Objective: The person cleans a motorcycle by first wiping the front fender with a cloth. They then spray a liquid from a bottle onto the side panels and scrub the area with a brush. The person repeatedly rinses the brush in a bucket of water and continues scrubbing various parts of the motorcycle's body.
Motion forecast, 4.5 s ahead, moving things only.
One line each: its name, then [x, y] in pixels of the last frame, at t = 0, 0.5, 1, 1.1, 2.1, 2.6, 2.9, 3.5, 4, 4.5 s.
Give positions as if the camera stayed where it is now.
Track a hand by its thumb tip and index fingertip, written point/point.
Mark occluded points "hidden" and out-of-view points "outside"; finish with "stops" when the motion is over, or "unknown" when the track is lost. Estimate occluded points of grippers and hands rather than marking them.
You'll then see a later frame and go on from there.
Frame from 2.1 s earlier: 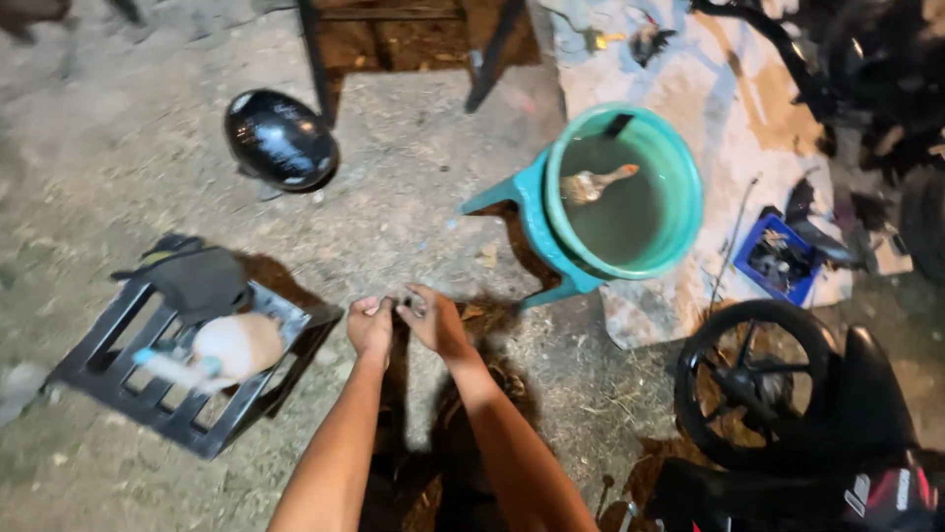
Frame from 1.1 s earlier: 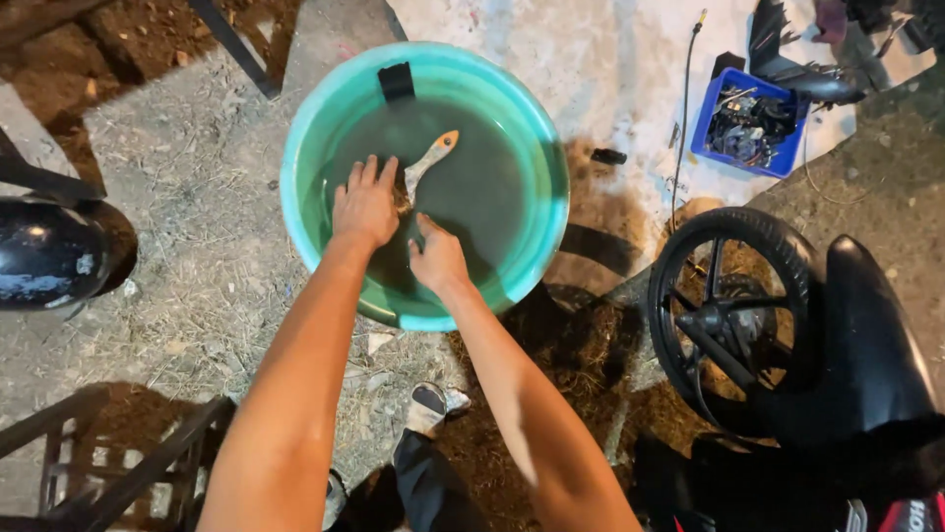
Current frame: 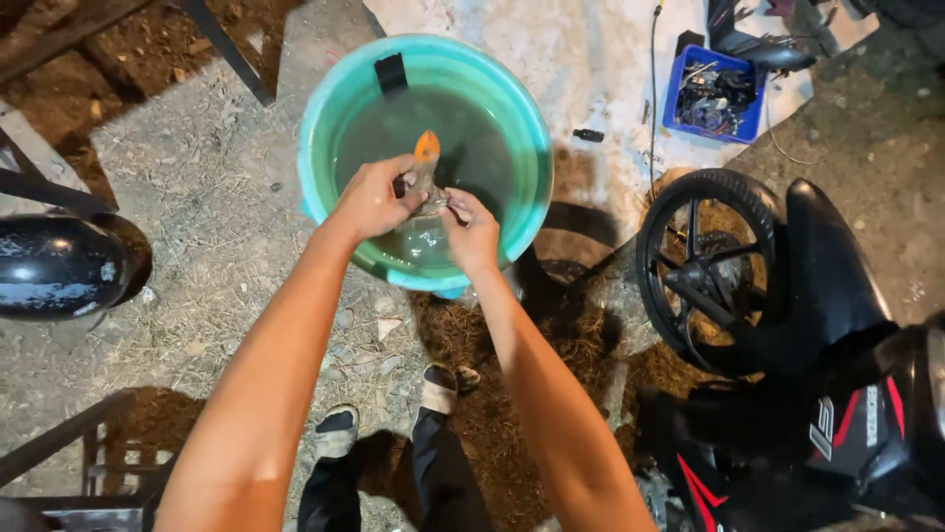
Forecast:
paintbrush with orange-tipped handle: [424, 180] [362, 224] [327, 228] [336, 217] [549, 399] outside outside outside outside outside
left hand: [421, 197]/[424, 167] [366, 218]/[376, 201] [330, 219]/[355, 204] [331, 234]/[359, 221] [535, 382]/[549, 375] outside outside outside outside outside
right hand: [440, 210]/[447, 191] [421, 219]/[429, 203] [399, 267]/[413, 233] [391, 266]/[407, 232] [537, 365]/[562, 345] outside outside outside outside outside

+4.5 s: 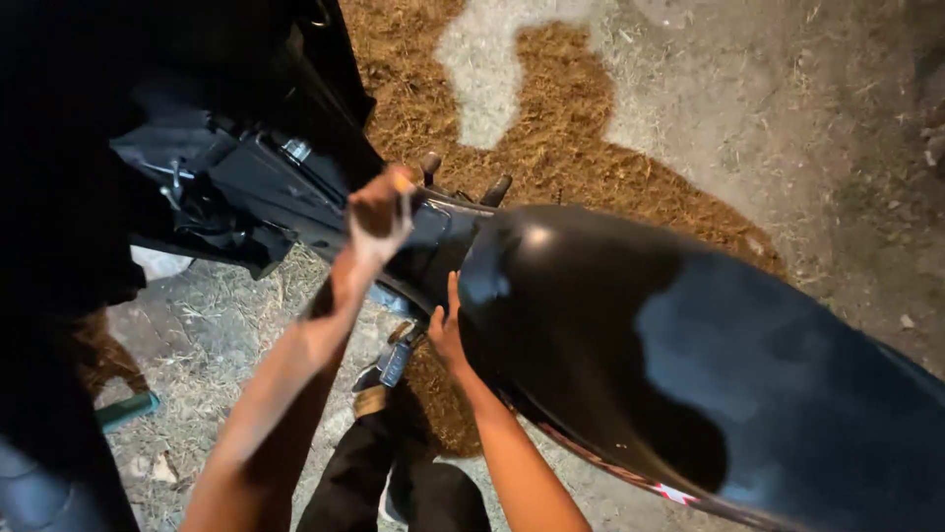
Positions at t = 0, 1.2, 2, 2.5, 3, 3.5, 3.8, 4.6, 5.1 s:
paintbrush with orange-tipped handle: [403, 186] [419, 193] [315, 233] [345, 281] [249, 176] [343, 303] [237, 284] [355, 349] [293, 279]
left hand: [407, 187]/[403, 178] [427, 221]/[436, 192] [337, 265]/[317, 236] [348, 286]/[346, 281] [236, 212]/[239, 208] [350, 313]/[346, 308] [220, 287]/[216, 261] [352, 358]/[351, 355] [288, 287]/[291, 283]
right hand: [438, 307]/[454, 272] [434, 300]/[448, 266] [415, 298]/[420, 259] [423, 290]/[425, 257] [419, 286]/[425, 253] [416, 291]/[421, 257] [413, 295]/[418, 260] [418, 298]/[420, 265] [400, 297]/[408, 264]

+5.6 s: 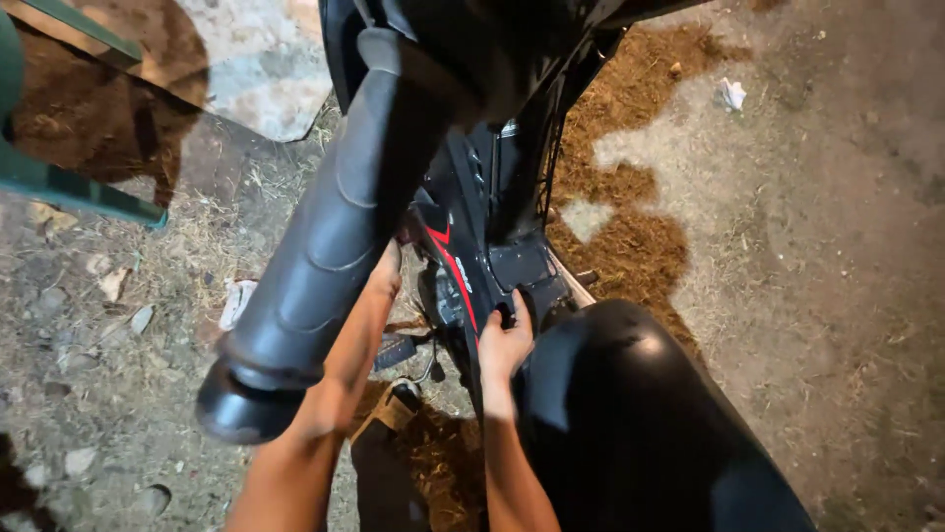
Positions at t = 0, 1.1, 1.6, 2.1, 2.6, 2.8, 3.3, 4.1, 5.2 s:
paintbrush with orange-tipped handle: hidden [430, 232] [388, 186] [356, 151] [379, 124] [467, 106] [466, 138] [535, 256] outside
left hand: [408, 209]/[409, 209] [435, 197]/[438, 170] [382, 169]/[360, 138] [363, 139]/[366, 123] [395, 121]/[401, 95] [440, 145]/[461, 107] [474, 138]/[473, 131] [505, 277]/[542, 256] outside
right hand: [497, 312]/[519, 291] [501, 316]/[519, 295] [504, 317]/[522, 295] [507, 318]/[524, 296] [509, 314]/[532, 295] [505, 316]/[532, 296] [503, 321]/[532, 303] [505, 349]/[536, 334] outside

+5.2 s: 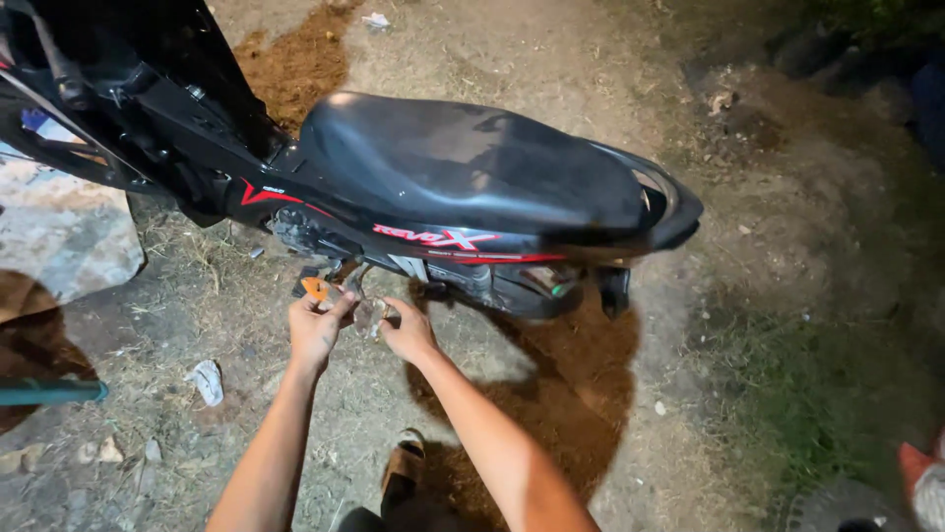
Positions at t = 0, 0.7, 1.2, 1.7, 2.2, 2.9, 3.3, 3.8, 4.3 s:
paintbrush with orange-tipped handle: [343, 301] [458, 368] [583, 355] [675, 312] [745, 225] [754, 121] [725, 90] [657, 60] [580, 15]
left hand: [349, 294]/[344, 292] [456, 353]/[449, 359] [585, 341]/[577, 349] [681, 295]/[672, 304] [752, 204]/[746, 213] [760, 108]/[756, 116] [724, 73]/[721, 81] [652, 47]/[650, 54] [576, 3]/[571, 9]
right hand: [379, 321]/[384, 296] [474, 412]/[498, 357] [593, 398]/[621, 350] [674, 352]/[705, 315] [743, 257]/[773, 227] [762, 157]/[765, 128] [738, 116]/[737, 86] [674, 77]/[664, 46] [600, 30]/outside

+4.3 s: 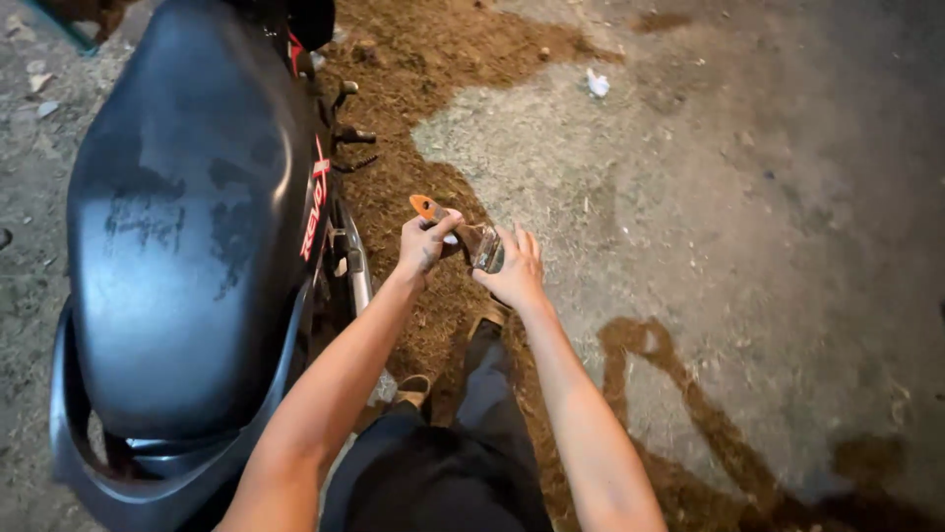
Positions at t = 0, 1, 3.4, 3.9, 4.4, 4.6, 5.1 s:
paintbrush with orange-tipped handle: [461, 233] [426, 107] hidden hidden outside outside outside
left hand: [455, 214]/[456, 216] [426, 92]/[422, 93] unknown
right hand: [474, 274]/[500, 225] [452, 136]/[446, 90] outside outside outside outside outside

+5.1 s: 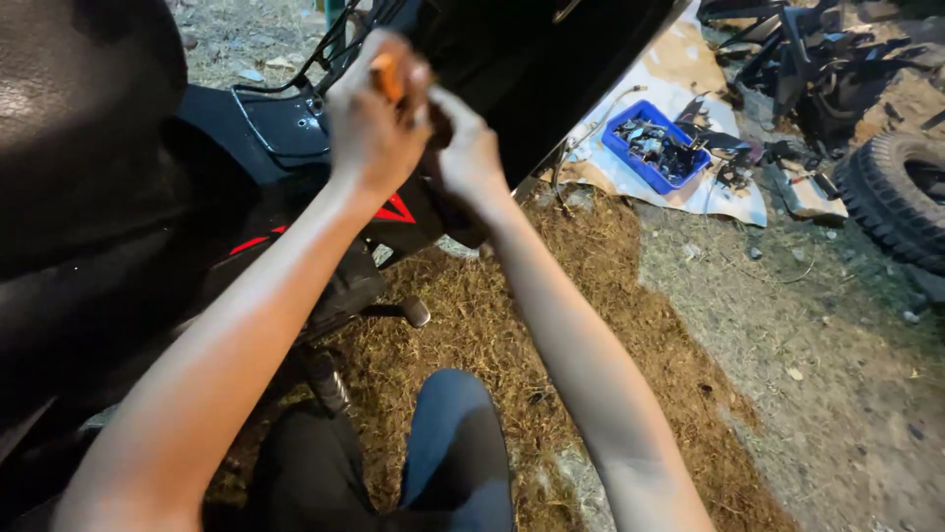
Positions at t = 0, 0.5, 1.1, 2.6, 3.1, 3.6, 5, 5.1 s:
paintbrush with orange-tipped handle: [402, 80] [405, 150] [407, 219] [472, 254] [467, 225] [460, 193] [429, 208] [415, 190]
left hand: [422, 73]/[407, 67] [579, 5]/outside [409, 226]/[418, 221] [478, 252]/[476, 239] [605, 56]/[608, 42] [467, 202]/[474, 201] [424, 214]/[442, 187] [415, 194]/[433, 166]
right hand: [424, 129]/[431, 83] [609, 27]/outside [420, 246]/[408, 204] [506, 276]/[494, 236] [628, 95]/[653, 37] unknown

